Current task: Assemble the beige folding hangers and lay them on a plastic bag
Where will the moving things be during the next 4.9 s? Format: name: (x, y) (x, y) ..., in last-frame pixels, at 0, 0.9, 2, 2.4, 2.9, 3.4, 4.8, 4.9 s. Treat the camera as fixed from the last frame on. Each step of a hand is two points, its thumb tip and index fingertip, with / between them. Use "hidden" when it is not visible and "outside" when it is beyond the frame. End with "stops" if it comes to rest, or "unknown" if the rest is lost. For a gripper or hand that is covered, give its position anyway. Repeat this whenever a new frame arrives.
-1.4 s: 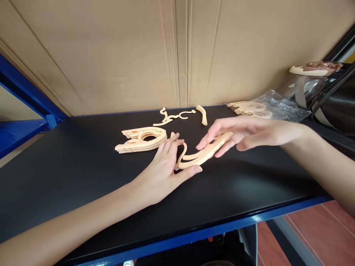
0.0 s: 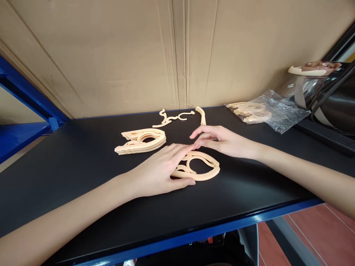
beige folding hanger: (197, 166) (144, 132) (140, 134) stops
beige hanger hook: (183, 116) (183, 116) (191, 117) (200, 124) (200, 136) (199, 117) (199, 124) (199, 126)
beige hanger arm: (200, 115) (200, 115) (205, 118) (214, 126) (213, 144) (211, 140) (189, 156) (189, 157)
beige hanger arm: (203, 115) (203, 115) (209, 118) (219, 126) (218, 143) (213, 168) stops
beige notched hanger end piece: (161, 124) (161, 124) hidden hidden (171, 145) (168, 141) stops
beige notched hanger end piece: (164, 115) (164, 115) (171, 111) (176, 116) (189, 131) stops
left hand: (194, 182)/(198, 147) (146, 141)/(143, 121) (196, 122)/(187, 116) (208, 136)/(194, 123) (209, 172)/(200, 144) (235, 180)/(226, 153) (201, 161)/(202, 163) (200, 162)/(198, 165)
right hand: (198, 143)/(191, 140) (207, 123)/(205, 124) (202, 114)/(205, 113) (209, 119)/(212, 120) (209, 131)/(208, 129) (206, 119)/(208, 122) (203, 145)/(203, 142) (202, 149)/(203, 144)

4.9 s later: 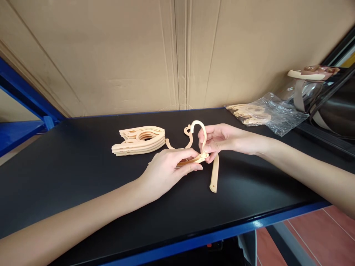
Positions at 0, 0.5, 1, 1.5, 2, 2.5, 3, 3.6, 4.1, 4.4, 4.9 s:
beige hanger hook: (202, 129) (194, 120) (187, 121) (193, 125) (194, 128) (197, 133) (184, 128) (184, 147) (212, 142) (211, 141) (208, 138)
beige hanger arm: (190, 160) (186, 160) (175, 163) (172, 169) (172, 171) (178, 171) (138, 172) (154, 159) (225, 163) (224, 164) (212, 159)
beige hanger arm: (215, 172) (215, 167) (202, 147) (203, 155) (206, 154) (208, 158) (207, 154) (190, 137) (209, 135) (209, 135) (207, 133)
beige notched hanger end piece: (169, 144) (169, 144) (169, 144) (169, 144) (169, 144) (169, 144) (169, 144) (169, 144) (176, 150) (181, 155) (182, 149)
left hand: (202, 166)/(200, 169) (200, 147)/(202, 145) (192, 139)/(197, 138) (197, 146)/(204, 142) (197, 148)/(203, 149) (198, 156)/(203, 159) (191, 160)/(185, 166) (207, 175)/(196, 174) (183, 157)/(178, 156) (174, 159)/(175, 162) (181, 152)/(188, 144)
right hand: (205, 152)/(205, 147) (205, 146)/(218, 144) (204, 149)/(204, 155) (204, 160)/(203, 165) (203, 159)/(196, 161) (202, 164)/(201, 168) (198, 147)/(206, 132) (200, 152)/(206, 147) (219, 134)/(223, 138) (224, 173)/(223, 165) (209, 167)/(218, 167)

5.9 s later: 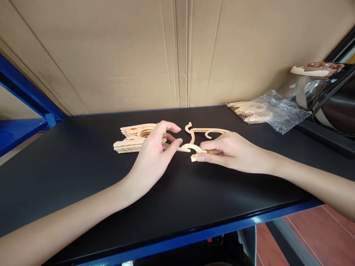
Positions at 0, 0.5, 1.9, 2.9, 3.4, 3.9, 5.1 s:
beige hanger hook: (208, 134) (209, 132) (205, 131) (205, 130) (204, 137) (247, 117) (211, 153)
beige hanger arm: (210, 154) (206, 149) (203, 154) (203, 155) (206, 161) (213, 135) (198, 173)
beige hanger arm: (210, 130) (210, 127) (208, 124) (209, 122) (205, 130) hidden (219, 153)
beige notched hanger end piece: (188, 148) (196, 147) (192, 156) (191, 156) (195, 165) (173, 131) (195, 146)
left hand: (184, 138)/(183, 135) (193, 148)/(191, 158) (196, 160)/(181, 161) (195, 160)/(179, 160) (198, 169)/(180, 166) (181, 136)/(186, 140) (186, 155)/(197, 161)
right hand: (200, 160)/(210, 164) (202, 155)/(201, 157) (203, 160)/(200, 161) (202, 164)/(201, 162) (205, 169)/(207, 168) unknown

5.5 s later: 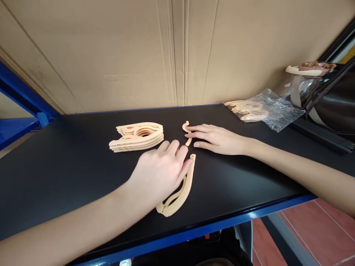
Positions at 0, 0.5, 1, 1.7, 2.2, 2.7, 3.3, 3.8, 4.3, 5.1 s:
beige hanger hook: (174, 197) (190, 171) hidden hidden hidden hidden (192, 156) (193, 154) (187, 165) (186, 162)
beige hanger arm: (161, 206) (187, 151) hidden hidden hidden hidden (179, 170) (183, 168) hidden hidden
beige hanger arm: (186, 188) (196, 174) (190, 166) (191, 147) (193, 150) (196, 152) (212, 154) (221, 165) (204, 164) (198, 156)
beige notched hanger end piece: (188, 132) (210, 133) (201, 137) (202, 139) (202, 143) (216, 136) (221, 118) (212, 148) (221, 128) (210, 144)
left hand: (187, 157)/(179, 158) (176, 166)/(192, 168) (196, 169)/(194, 164) (190, 153)/(186, 158) (191, 156)/(192, 159) (193, 158)/(200, 155) (202, 171)/(197, 152) (206, 180)/(192, 148) (205, 188)/(190, 170) (201, 161)/(197, 163)
right hand: (196, 143)/(188, 140) (203, 138)/(204, 133) (203, 135)/(202, 141) (200, 143)/(206, 150) (201, 148)/(205, 149) (203, 155)/(206, 151) (222, 136)/(214, 136) (230, 141)/(227, 154) (226, 145)/(216, 143) (211, 154)/(205, 155)

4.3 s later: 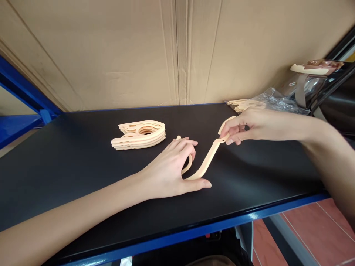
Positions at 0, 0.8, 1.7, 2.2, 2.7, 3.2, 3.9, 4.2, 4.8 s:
beige hanger arm: (206, 163) (200, 154) (199, 154) (204, 151) (197, 153) (196, 156) (194, 152) stops
beige notched hanger end piece: (225, 126) (215, 142) (210, 148) (214, 147) (205, 151) (208, 138) (206, 136) (208, 142) (202, 138)
left hand: (208, 187)/(192, 169) (203, 159)/(200, 162) (205, 154)/(193, 167) (208, 154)/(196, 166) (201, 155)/(186, 161) (202, 157)/(188, 163) (196, 155)/(187, 162) (197, 151)/(187, 159) (197, 152)/(188, 159)
right hand: (229, 143)/(219, 142) (214, 153)/(208, 153) (213, 157)/(204, 160) (216, 159)/(207, 158) (207, 156)/(203, 157) (208, 136)/(212, 144) (207, 138)/(203, 145) (205, 140)/(205, 145) (203, 138)/(204, 150)

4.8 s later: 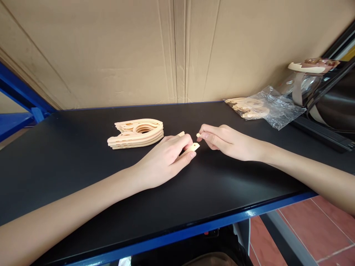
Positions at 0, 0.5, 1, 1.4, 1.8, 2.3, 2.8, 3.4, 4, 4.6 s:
beige hanger hook: hidden hidden hidden (206, 149) (209, 145) (200, 145) (201, 145) (196, 150) (160, 115) (138, 123)
beige hanger arm: hidden hidden hidden (193, 169) (193, 161) (190, 159) (194, 157) (184, 161) (171, 123) hidden
beige hanger arm: (192, 149) (193, 147) (196, 158) (214, 151) (224, 152) (216, 153) (209, 150) (204, 154) (174, 106) hidden
beige notched hanger end piece: (201, 136) (204, 144) (204, 156) (206, 117) (204, 132) (213, 134) (195, 134) hidden hidden hidden
clear plastic bag: (275, 107) (275, 107) (275, 107) (275, 107) (275, 107) (275, 107) (275, 107) (281, 109) (262, 122) (232, 140)
left hand: (196, 151)/(187, 157) (196, 150)/(187, 158) (201, 159)/(188, 167) (199, 162)/(198, 151) (198, 168)/(199, 149) (196, 165)/(188, 152) (186, 151)/(191, 137) (168, 147)/(207, 142) (150, 131)/(157, 114) (132, 139)/(132, 109)
right hand: (202, 136)/(203, 148) (199, 153)/(205, 154) (201, 162)/(210, 157) (212, 128)/(206, 131) (218, 130)/(213, 135) (220, 148)/(217, 150) (208, 143)/(205, 146) (258, 101)/(265, 99) (243, 95)/(246, 109) (234, 119)/(231, 121)

